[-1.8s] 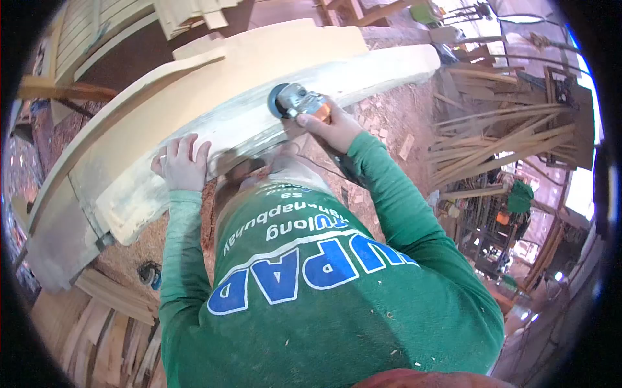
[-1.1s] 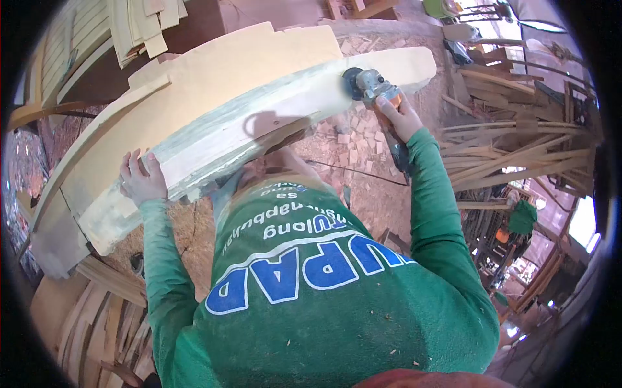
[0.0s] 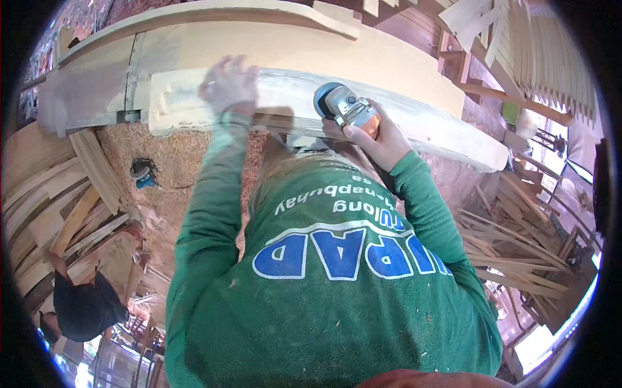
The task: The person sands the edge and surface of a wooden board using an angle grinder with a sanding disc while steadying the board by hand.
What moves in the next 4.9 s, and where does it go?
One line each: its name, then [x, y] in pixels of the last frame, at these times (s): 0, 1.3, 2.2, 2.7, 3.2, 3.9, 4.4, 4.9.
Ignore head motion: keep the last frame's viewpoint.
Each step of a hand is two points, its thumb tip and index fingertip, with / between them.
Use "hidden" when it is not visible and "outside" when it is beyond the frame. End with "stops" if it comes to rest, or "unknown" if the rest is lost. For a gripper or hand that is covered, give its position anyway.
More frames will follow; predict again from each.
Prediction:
angle grinder with sanding disc: [360, 118] [452, 150] [476, 192] [464, 208] [465, 206] [472, 207] [473, 202] [481, 203]
pale thin wooden slat: [360, 107] [390, 124] [393, 118] [388, 108] [397, 61] [416, 48] [448, 8] [448, 8]
left hand: [253, 69]/[240, 60] [314, 115]/[311, 88] [318, 125]/[317, 95] [323, 104]/[321, 97] [396, 111]/[386, 94] [467, 97]/[453, 82] [469, 6]/outside outside
right hand: [348, 132]/[367, 101] [450, 150]/[456, 146] [480, 186]/[477, 187] [467, 203]/[464, 202] [467, 200]/[467, 199] [471, 202]/[472, 201] [473, 199]/[475, 198] [477, 199]/[484, 203]

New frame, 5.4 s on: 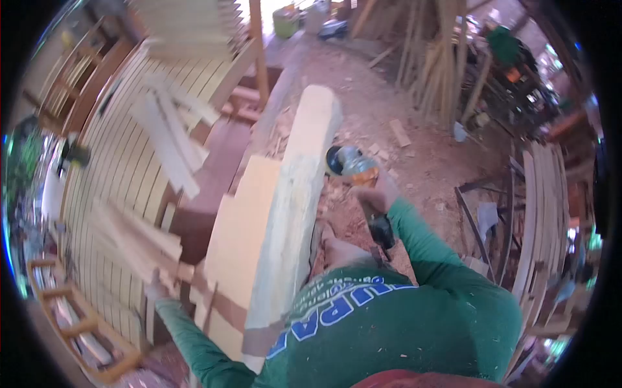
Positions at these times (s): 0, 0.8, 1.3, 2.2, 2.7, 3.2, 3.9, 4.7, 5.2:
angle grinder with sanding disc: [363, 177] [377, 204] [294, 285] [321, 194] [302, 231] [273, 321] [264, 358] [281, 323] [305, 251]
pinkish thin wooden slat: [136, 247] [281, 276] [270, 297] [279, 278] [273, 291] [266, 316] [266, 316] [272, 315] [280, 288]
left hand: [154, 272]/[153, 271] [274, 342]/[253, 334] [268, 348]/[249, 345] [289, 321]/[268, 310] [287, 321]/[266, 312] [278, 360]/[258, 362] [272, 380]/[257, 382] [284, 352]/[265, 349] [290, 330]/[266, 321]
right hand: [354, 190]/[360, 164] [370, 219]/[371, 195] [297, 303]/[287, 273] [315, 209]/[312, 188] [304, 244]/[294, 224] [274, 336]/[264, 308] [269, 372]/[257, 345] [283, 339]/[275, 307] [301, 269]/[301, 237]

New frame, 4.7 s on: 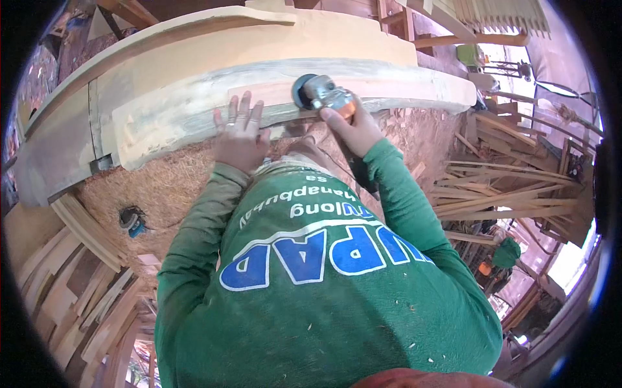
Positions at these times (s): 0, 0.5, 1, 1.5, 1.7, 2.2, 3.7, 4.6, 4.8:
angle grinder with sanding disc: [336, 105] [416, 109] [454, 112] [450, 105] [431, 102] [360, 91] [393, 95] [454, 108] [443, 110]
pinkish thin wooden slat: [330, 92] [353, 95] [359, 89] [350, 89] [333, 89] [319, 88] [352, 89] [363, 84] [351, 88]
left hand: [265, 131]/[260, 102] [293, 125]/[302, 90] [290, 121]/[306, 89] [293, 122]/[308, 88] [292, 120]/[306, 90] [239, 128]/[225, 98] [267, 70]/[251, 46] [261, 64]/[246, 46] [260, 64]/[244, 48]
right hand: [324, 113]/[343, 93] [409, 109]/[415, 103] [453, 110]/[449, 106] [449, 103]/[444, 98] [429, 104]/[427, 97] [349, 97]/[357, 81] [386, 96]/[392, 91] [456, 102]/[447, 100] [441, 105]/[436, 104]

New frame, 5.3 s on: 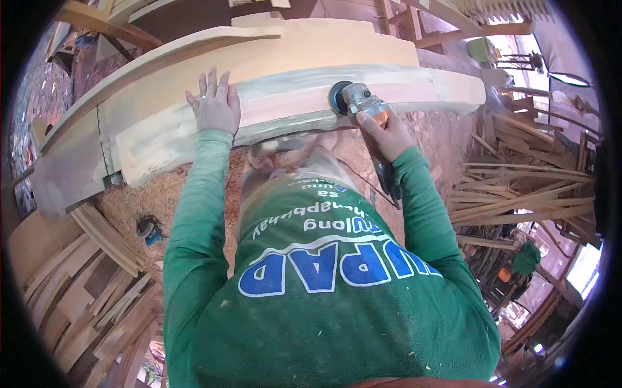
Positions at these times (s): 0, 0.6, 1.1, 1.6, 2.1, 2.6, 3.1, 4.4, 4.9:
angle grinder with sanding disc: [371, 113] [260, 127] [261, 134] [385, 123] [429, 121] [458, 111] [447, 104] [250, 119] [375, 99]
pinkish thin wooden slat: [316, 101] [313, 101] [313, 101] [340, 100] [351, 100] [345, 98] [339, 96] [304, 99] [323, 96]
left hand: [232, 90]/[224, 73] [162, 150]/[148, 137] [194, 147]/[181, 128] [279, 130]/[273, 105] [285, 109]/[281, 91] unknown
right hand: [359, 116]/[369, 103] [241, 142]/[269, 114] [239, 153]/[278, 116] [371, 124]/[382, 114] [424, 119]/[429, 115] [455, 108]/[451, 106] [442, 104]/[440, 100] [229, 138]/[265, 103] [359, 102]/[374, 95]

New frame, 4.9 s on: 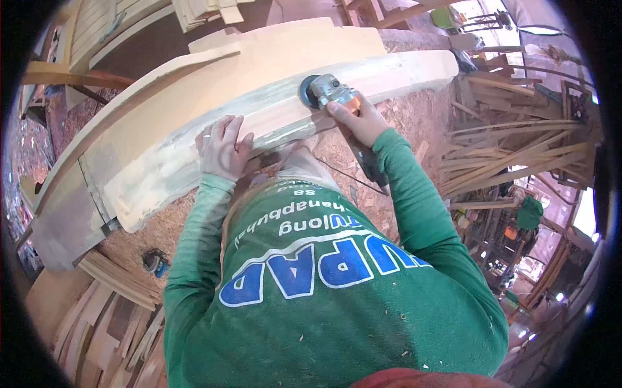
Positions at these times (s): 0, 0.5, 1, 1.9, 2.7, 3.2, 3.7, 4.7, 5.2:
angle grinder with sanding disc: [344, 101] [406, 91] [441, 101] [407, 109] [275, 135] [203, 170] [197, 176] [253, 156] [354, 104]
pinkish thin wooden slat: [292, 109] [333, 94] [340, 99] [304, 111] [242, 151] [249, 142] [249, 142] [280, 122] [284, 118]
left hand: [249, 138]/[240, 119] [303, 121]/[292, 99] [307, 114]/[298, 96] [263, 135]/[246, 116] [171, 186]/[168, 180] [155, 207]/[152, 201] [156, 196]/[153, 191] [208, 175]/[193, 157] [210, 161]/[196, 148]
right hand: [328, 108]/[343, 95] [401, 91]/[404, 88] [430, 104]/[432, 98] [404, 109]/[400, 102] [263, 153]/[276, 121] [191, 194]/[214, 146] [185, 200]/[208, 150] [241, 179]/[263, 138] [344, 109]/[356, 98]

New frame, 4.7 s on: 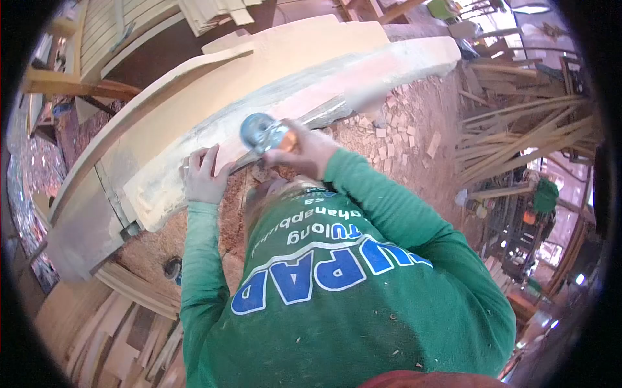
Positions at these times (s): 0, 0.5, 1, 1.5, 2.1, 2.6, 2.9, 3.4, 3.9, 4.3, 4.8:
angle grinder with sanding disc: [279, 140] [369, 89] [421, 74] [359, 101] [407, 86] [349, 109] [295, 126] [224, 162] [210, 162] [274, 127] [256, 150]
pinkish thin wooden slat: [303, 105] [307, 101] [328, 90] [348, 85] [325, 93] [281, 115] [255, 137] [258, 132] [258, 132] [248, 135] [281, 117]
left hand: [232, 165]/[216, 148] [234, 152]/[220, 139] [239, 121]/[225, 123] [240, 118]/[227, 122] [239, 121]/[225, 123] [228, 136]/[215, 134] [182, 167]/[173, 168] [167, 204]/[163, 203] [170, 197]/[165, 197] [207, 173]/[194, 163] [214, 171]/[202, 160]
right hand: [269, 160]/[287, 123] [360, 92]/[370, 84] [416, 68]/[414, 72] [356, 107]/[364, 95] [402, 83]/[403, 80] [337, 114]/[349, 100] [281, 140]/[296, 114] [214, 187]/[230, 142] [199, 187]/[217, 140] [260, 145]/[277, 118] [243, 172]/[265, 131]

